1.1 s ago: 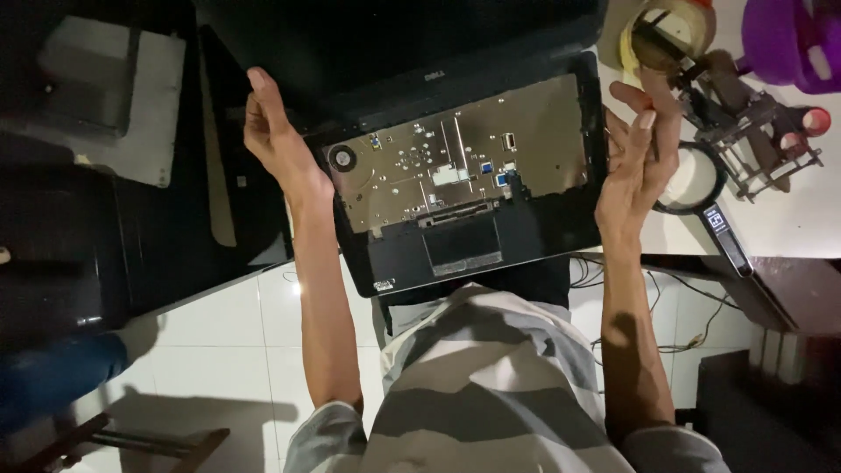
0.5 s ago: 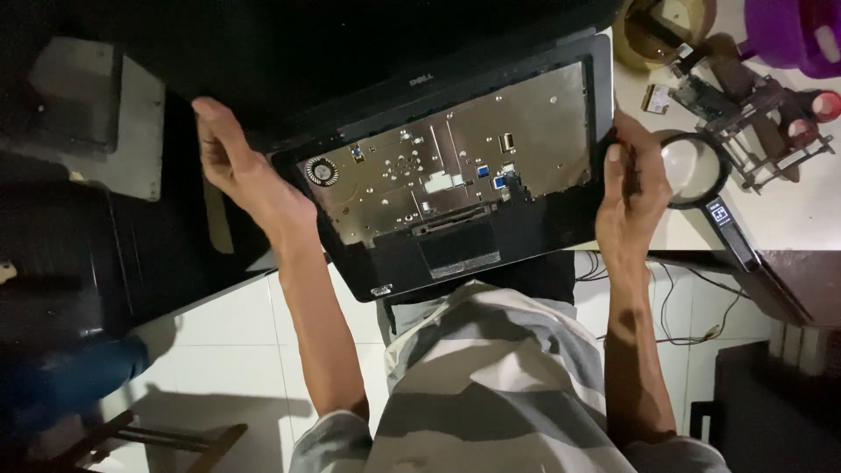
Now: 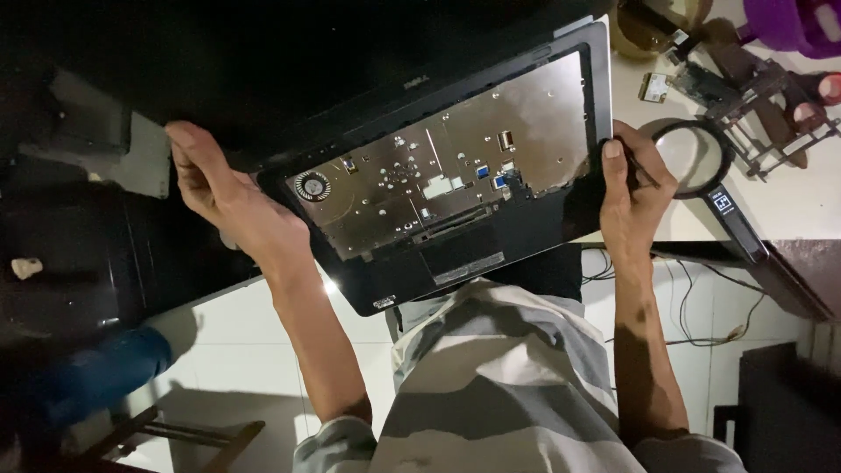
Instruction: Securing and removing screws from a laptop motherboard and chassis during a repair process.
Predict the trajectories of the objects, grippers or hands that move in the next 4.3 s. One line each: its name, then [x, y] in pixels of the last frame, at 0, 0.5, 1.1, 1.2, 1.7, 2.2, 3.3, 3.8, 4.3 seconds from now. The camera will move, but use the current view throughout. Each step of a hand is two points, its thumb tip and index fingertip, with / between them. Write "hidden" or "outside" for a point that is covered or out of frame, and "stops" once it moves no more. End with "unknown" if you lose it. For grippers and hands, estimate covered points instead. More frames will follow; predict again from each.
black Dell laptop without keyboard: [431, 137] [439, 142] [441, 141] stops
left hand: [195, 143]/[185, 119] [178, 155]/[187, 142] [172, 140]/[192, 132] [179, 140]/[194, 129] [184, 129]/[202, 109] [177, 133]/[215, 141] [179, 134]/[216, 159] [183, 128]/[218, 152] [182, 119]/[212, 159]
right hand: [614, 143]/[609, 127] [627, 145]/[608, 135] [630, 141]/[606, 136] [626, 139]/[604, 138] [618, 141]/[604, 140] [621, 139]/[606, 145] [617, 138]/[611, 166] [617, 134]/[612, 168] [613, 136]/[603, 157]

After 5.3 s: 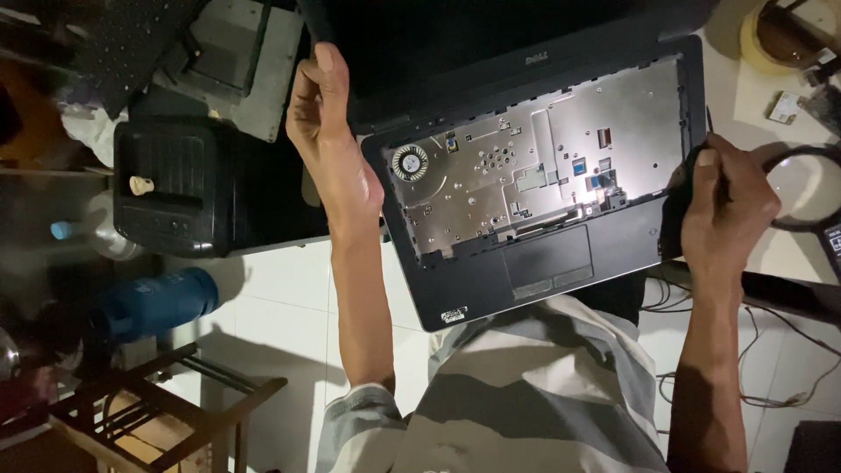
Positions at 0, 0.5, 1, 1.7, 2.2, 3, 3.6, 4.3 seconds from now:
black Dell laptop without keyboard: [539, 124] [537, 124] [531, 125] [529, 125] [520, 127] [485, 172] [532, 163] [597, 112]
small thin screwdriver: [712, 131] [712, 132] [711, 135] [728, 134] [722, 135] [620, 264] [739, 193] hidden
left hand: [330, 65]/[343, 106] [334, 68]/[351, 103] [334, 66]/[348, 106] [336, 65]/[347, 114] [331, 67]/[338, 115] [282, 54]/[273, 143] outside/[271, 70] outside
right hand: [710, 151]/[693, 155] [710, 152]/[698, 145] [700, 155]/[701, 134] [717, 154]/[718, 130] [716, 155]/[712, 134] [602, 344]/[603, 289] [733, 260]/[709, 259] [780, 215]/[712, 233]

